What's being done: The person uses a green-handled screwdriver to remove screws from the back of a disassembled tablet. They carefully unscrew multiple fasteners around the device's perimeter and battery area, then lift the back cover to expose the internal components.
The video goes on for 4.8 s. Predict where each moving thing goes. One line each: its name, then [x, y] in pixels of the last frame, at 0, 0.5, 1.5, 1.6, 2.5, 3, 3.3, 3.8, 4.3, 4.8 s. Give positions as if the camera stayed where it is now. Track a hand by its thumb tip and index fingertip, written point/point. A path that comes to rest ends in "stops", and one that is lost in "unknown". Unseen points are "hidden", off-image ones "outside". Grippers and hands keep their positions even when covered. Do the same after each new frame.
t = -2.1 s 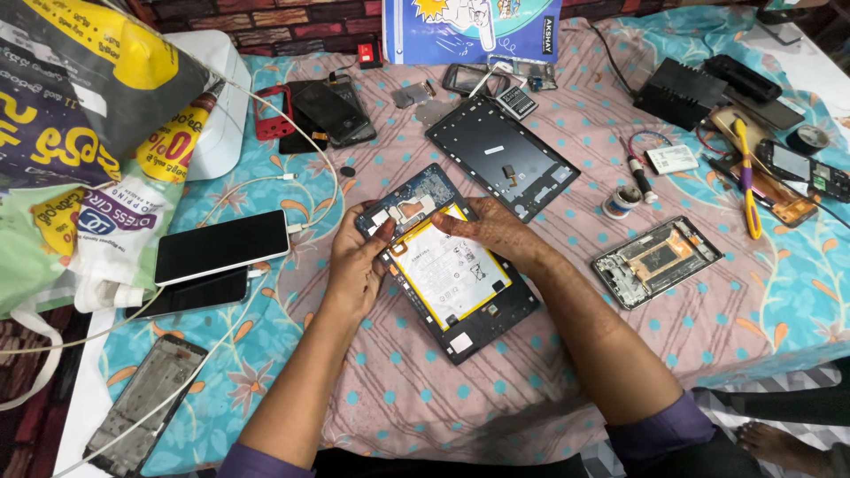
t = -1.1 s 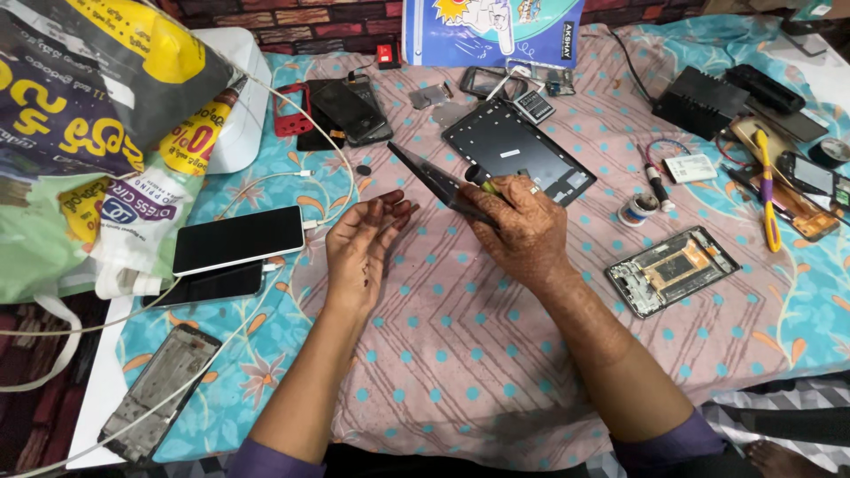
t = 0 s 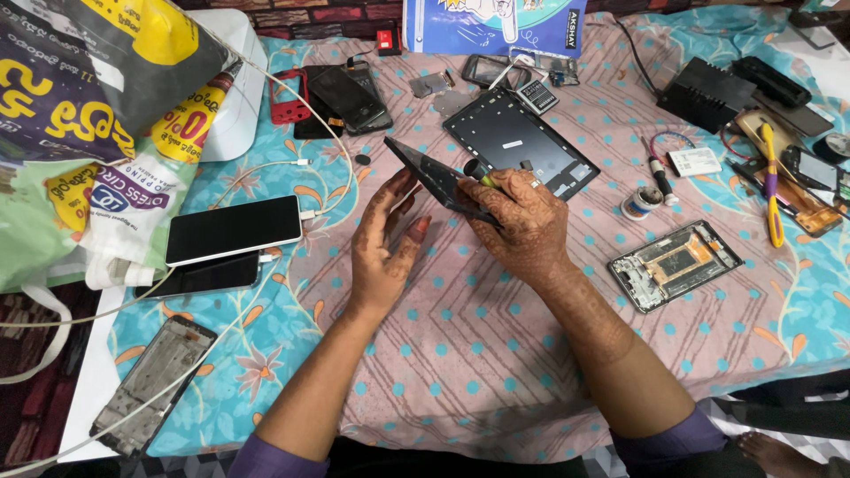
opened tablet with exposed battery: [444, 182] [442, 183] [436, 251] [440, 258] [448, 267] [451, 282] [453, 291] [454, 298] stops
green-handled screwdriver: [485, 178] [483, 177] [503, 162] [504, 160] [460, 185] [477, 174] [501, 168] [491, 162] [476, 169] [467, 176]
left hand: [423, 223]/[402, 176] [421, 219]/[398, 170] [411, 216]/[404, 198] [418, 218]/[409, 200] [423, 230]/[418, 201] [426, 231]/[422, 206] [437, 238]/[430, 211] [446, 242]/[436, 222] stops
right hand: [470, 217]/[466, 183] [470, 217]/[466, 182] [450, 200]/[445, 194] [462, 189]/[483, 162] [450, 223]/[449, 199] [473, 215]/[457, 191] [488, 177]/[525, 118] [465, 187]/[519, 129] [456, 192]/[497, 133] [452, 190]/[479, 150]

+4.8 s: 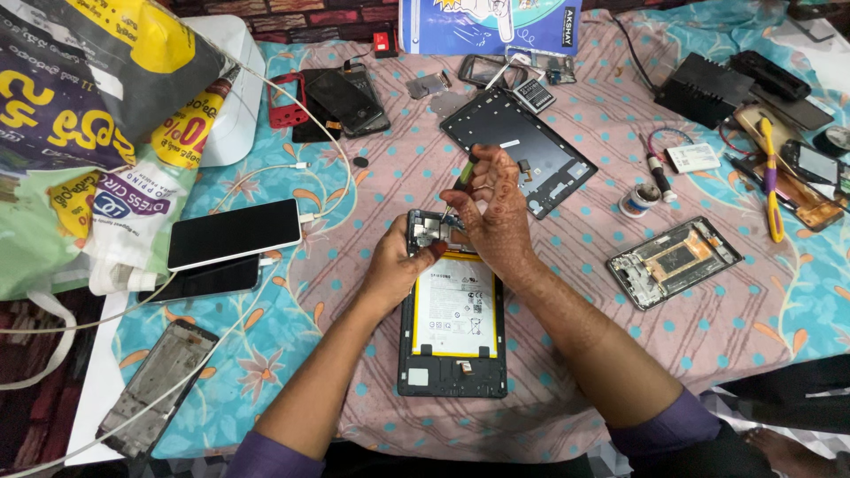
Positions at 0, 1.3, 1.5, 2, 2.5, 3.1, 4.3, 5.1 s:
green-handled screwdriver: [464, 179] [464, 182] [470, 175] [467, 177] [467, 177] [473, 172] [478, 169] [466, 180]
right hand: [449, 193]/[475, 153] [463, 196]/[483, 153] [458, 192]/[494, 144] [464, 200]/[487, 147] [460, 195]/[491, 145] [463, 190]/[496, 140] [464, 208]/[455, 198] [452, 238]/[445, 223]

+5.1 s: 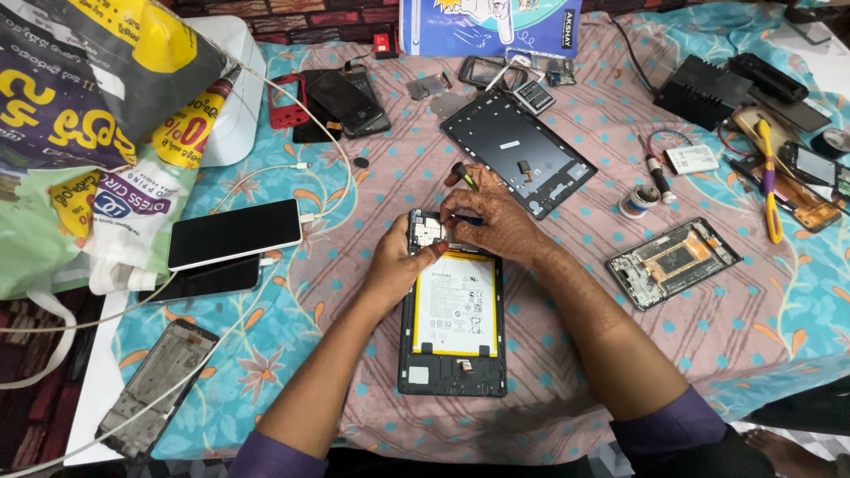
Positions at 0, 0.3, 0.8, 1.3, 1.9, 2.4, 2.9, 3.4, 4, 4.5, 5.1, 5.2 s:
green-handled screwdriver: [467, 179] [463, 184] [455, 183] [457, 180] [466, 174] [526, 151] [493, 163] [480, 175] [466, 195] [462, 205] [473, 188] [473, 188]
left hand: [443, 246]/[434, 226] [442, 250]/[433, 228] [440, 250]/[435, 226] [443, 249]/[436, 228] [443, 249]/[438, 225] [432, 231]/[434, 227] [435, 232]/[433, 227] [432, 236]/[431, 228] [430, 242]/[431, 230] stops
right hand: [453, 237]/[446, 222] [453, 241]/[448, 225] [453, 235]/[449, 226] [450, 235]/[451, 224] [462, 229]/[451, 215] [489, 164]/[571, 110] [460, 186]/[534, 126] [452, 198]/[508, 146] [445, 212]/[488, 165] [450, 217]/[502, 194] [464, 202]/[502, 154] [455, 202]/[495, 154]

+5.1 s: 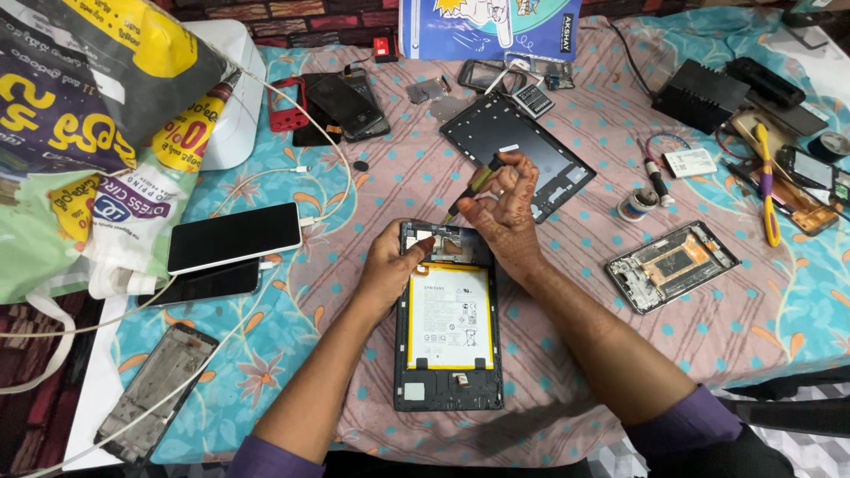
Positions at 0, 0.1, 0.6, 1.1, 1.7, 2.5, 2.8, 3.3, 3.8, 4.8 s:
opened tablet with exposed battery: [448, 315] [449, 314] [448, 315] [447, 316] [448, 315] [447, 313] [447, 312] [446, 314] [446, 294] [451, 300]
green-handled screwdriver: [470, 190] [470, 189] [468, 189] [464, 193] [466, 194] [466, 193] [464, 192] [463, 192] [501, 167] [477, 192]
left hand: [427, 243]/[427, 233] [429, 245]/[428, 233] [429, 245]/[427, 232] [429, 246]/[428, 233] [429, 246]/[430, 232] [431, 241]/[430, 231] [431, 241]/[430, 230] [429, 241]/[428, 231] [413, 228]/[413, 218] [402, 230]/[407, 219]
right hand: [460, 203]/[498, 155] [452, 204]/[491, 156] [459, 209]/[492, 158] [464, 213]/[487, 162] [458, 207]/[491, 161] [465, 210]/[492, 163] [464, 211]/[490, 165] [465, 213]/[488, 161] [473, 191]/[477, 188] [453, 207]/[450, 212]

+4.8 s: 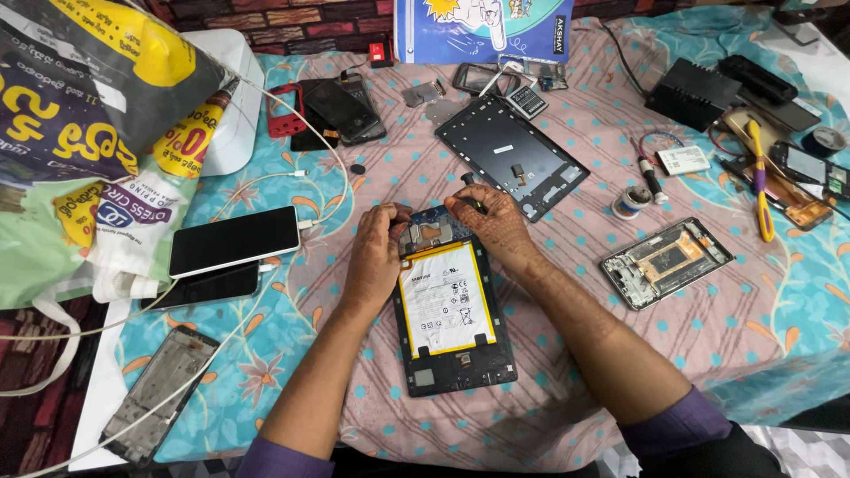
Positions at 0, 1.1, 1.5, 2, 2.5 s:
green-handled screwdriver: [474, 190] [474, 189] [480, 190] [485, 170] [571, 138]
left hand: [400, 229]/[405, 218] [399, 221]/[399, 216] [387, 212]/[385, 199] [394, 233]/[397, 204] [408, 246]/[414, 209]
right hand: [450, 205]/[447, 210] [450, 203]/[447, 209] [457, 193]/[452, 196] [469, 194]/[467, 185] [546, 147]/[545, 142]

